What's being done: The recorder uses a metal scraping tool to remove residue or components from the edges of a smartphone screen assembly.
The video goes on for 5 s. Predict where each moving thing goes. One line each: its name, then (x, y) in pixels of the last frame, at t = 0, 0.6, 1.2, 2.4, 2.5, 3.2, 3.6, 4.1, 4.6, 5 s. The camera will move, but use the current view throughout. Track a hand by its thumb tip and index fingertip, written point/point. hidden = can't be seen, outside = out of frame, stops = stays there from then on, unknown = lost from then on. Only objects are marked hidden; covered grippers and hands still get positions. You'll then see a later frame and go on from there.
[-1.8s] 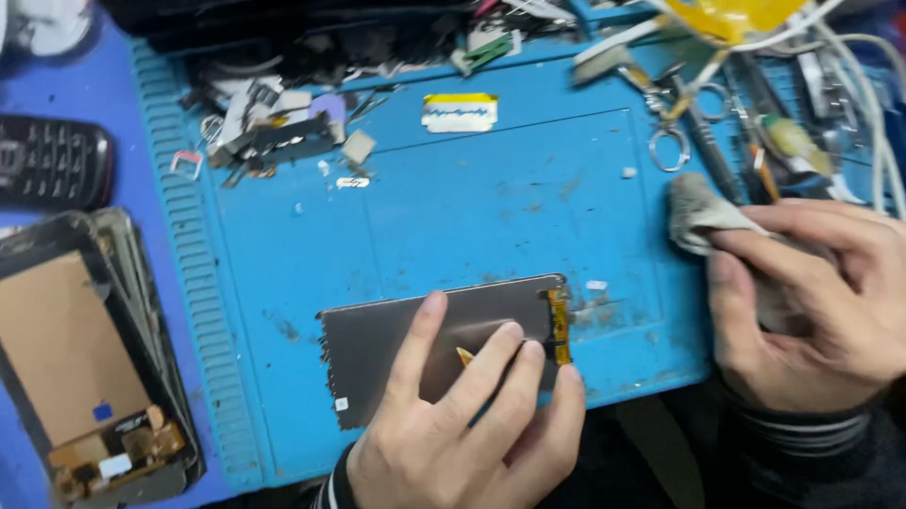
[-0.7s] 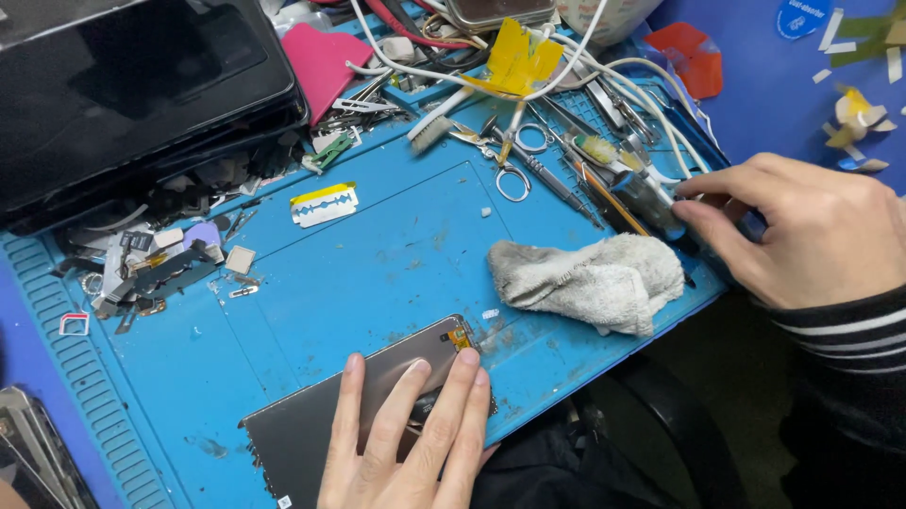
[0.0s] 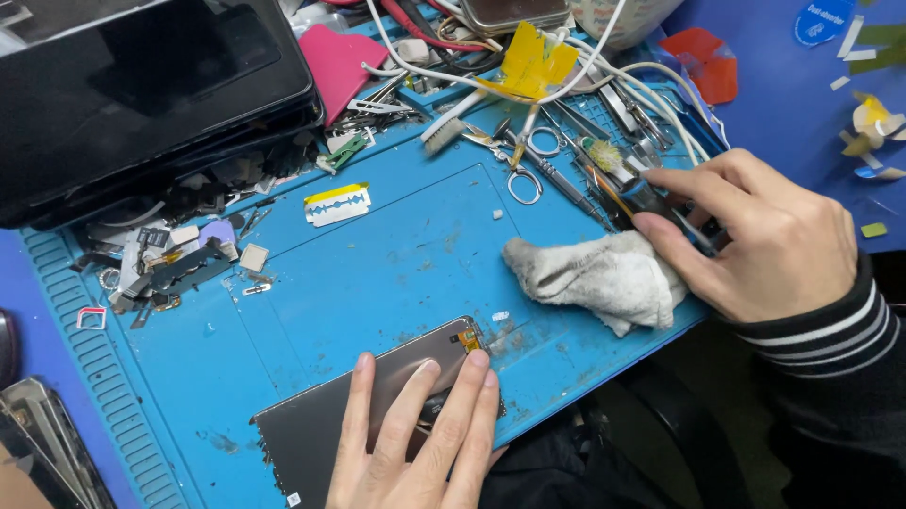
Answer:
metal scraping knife: hidden hidden hidden hidden hidden (638, 195) (570, 294) (560, 292) (555, 299) (545, 300)
bulky dark-handled tool: (651, 202) (657, 156) hidden (630, 169) (630, 169) (630, 169) (630, 169) hidden hidden hidden
left hand: (489, 440)/(496, 385) (483, 436)/(492, 387) (475, 412)/(478, 406) (460, 434)/(470, 428) (459, 434)/(470, 427) (439, 430)/(439, 399) (434, 412)/(428, 371) (425, 390)/(422, 358) stops
right hand: (648, 218)/(666, 173) (665, 160)/(680, 111) (579, 153)/(583, 139) unknown

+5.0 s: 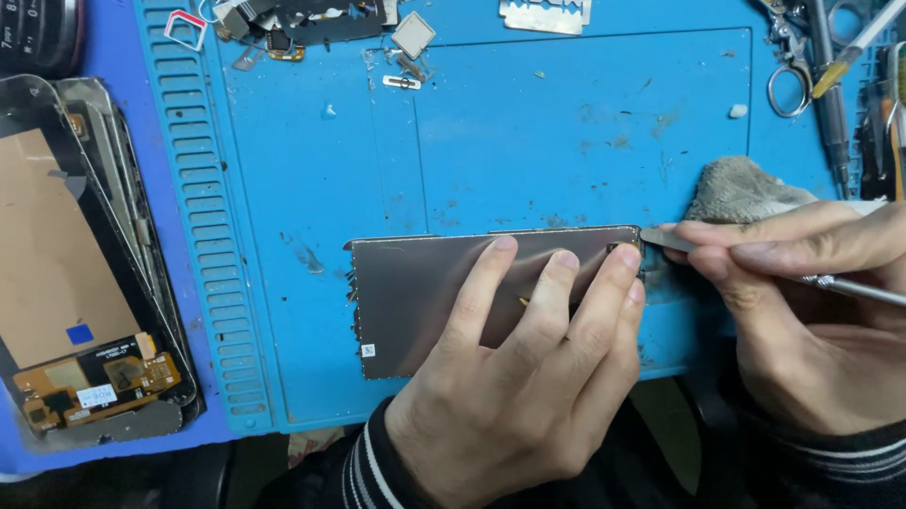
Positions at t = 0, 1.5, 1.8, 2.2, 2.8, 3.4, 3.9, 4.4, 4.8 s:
metal scraping knife: (818, 280) (805, 280) (807, 290) (800, 284) (811, 295) (809, 288) (810, 298) (809, 292) (806, 287)
right hand: (695, 253)/(749, 252) (685, 248)/(762, 246) (687, 255)/(773, 254) (681, 254)/(766, 253) (686, 259)/(769, 256) stops

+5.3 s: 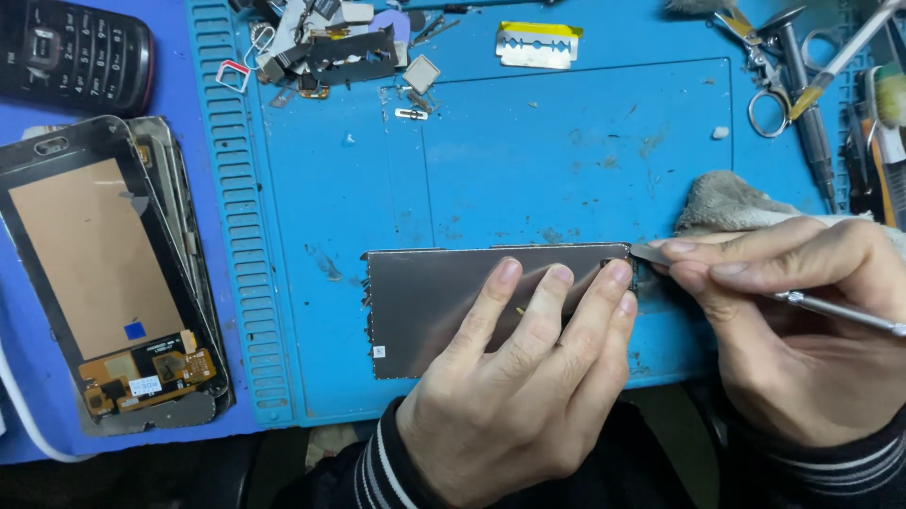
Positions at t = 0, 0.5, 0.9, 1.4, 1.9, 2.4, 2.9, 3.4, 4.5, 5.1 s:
metal scraping knife: (794, 298) (789, 295) (794, 302) (795, 304) (754, 296) (791, 323) (797, 333) (801, 328) (797, 327) (785, 313)
left hand: (608, 329)/(625, 292) (610, 327)/(628, 286) (611, 329)/(630, 288) (615, 324)/(632, 287) (633, 311)/(663, 302) (628, 322)/(664, 325) (632, 334)/(664, 331) (636, 341)/(658, 341) (616, 340)/(632, 306) (613, 334)/(626, 299)
right hand: (671, 276)/(751, 274) (672, 271)/(754, 270) (675, 274)/(758, 277) (683, 275)/(762, 288) (685, 290)/(725, 284) (693, 307)/(730, 310) (698, 314)/(741, 317) (688, 303)/(738, 317) (676, 285)/(761, 308) (669, 284)/(753, 297)

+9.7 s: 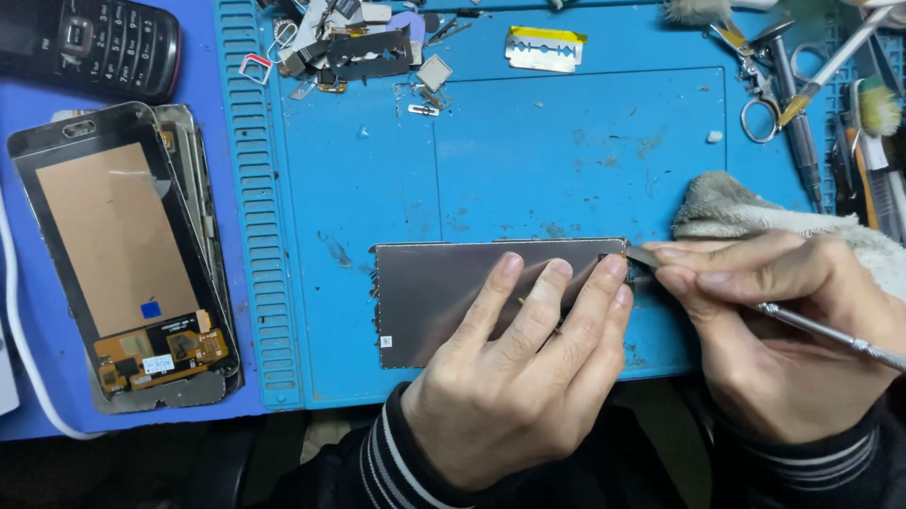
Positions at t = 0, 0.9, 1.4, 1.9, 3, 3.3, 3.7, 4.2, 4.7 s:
metal scraping knife: (769, 308) (769, 299) (771, 303) (771, 306) (792, 304) (788, 302) (802, 312) (789, 304) (780, 300)
left hand: (609, 316)/(616, 284) (611, 316)/(616, 287) (608, 317)/(615, 284) (608, 318)/(615, 285) (623, 310)/(639, 294) (633, 313)/(651, 308) (637, 314)/(657, 310) (632, 316)/(653, 310) (637, 310)/(652, 307)
right hand: (669, 281)/(737, 294) (668, 277)/(743, 293) (667, 277)/(741, 291) (667, 272)/(740, 287) (680, 272)/(739, 299) (688, 277)/(726, 300) (693, 278)/(741, 302) (688, 276)/(732, 302) (687, 273)/(728, 298)

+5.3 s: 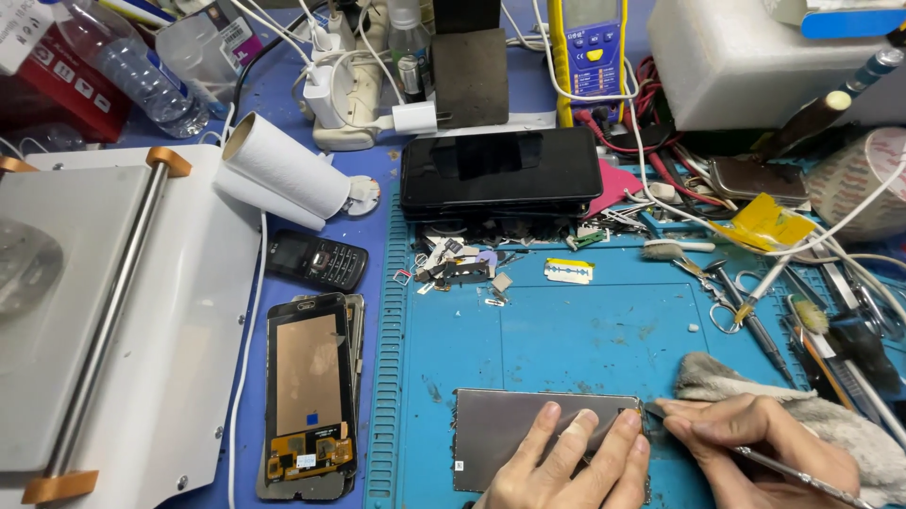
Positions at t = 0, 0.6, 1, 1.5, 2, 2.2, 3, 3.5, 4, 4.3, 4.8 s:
metal scraping knife: (747, 452) (744, 455) (733, 446) (728, 440) (725, 435) (724, 435) (719, 429) (720, 429) (737, 454) (742, 457) (752, 450)
left hand: (634, 451)/(637, 442) (637, 460)/(639, 449) (625, 462)/(632, 434) (613, 450)/(618, 422) (610, 441)/(614, 415) (609, 441)/(612, 414) (611, 440)/(612, 415) (611, 449)/(615, 420) (618, 449)/(634, 438) (621, 457)/(638, 446) (626, 461)/(634, 451)
right hand: (674, 432)/(703, 441) (670, 433)/(702, 451) (666, 426)/(689, 436) (653, 418)/(703, 433) (651, 415)/(701, 423) (651, 418)/(703, 427) (649, 411)/(699, 424) (653, 417)/(701, 429) (677, 450)/(703, 447) (675, 450)/(705, 458) (684, 433)/(723, 416)

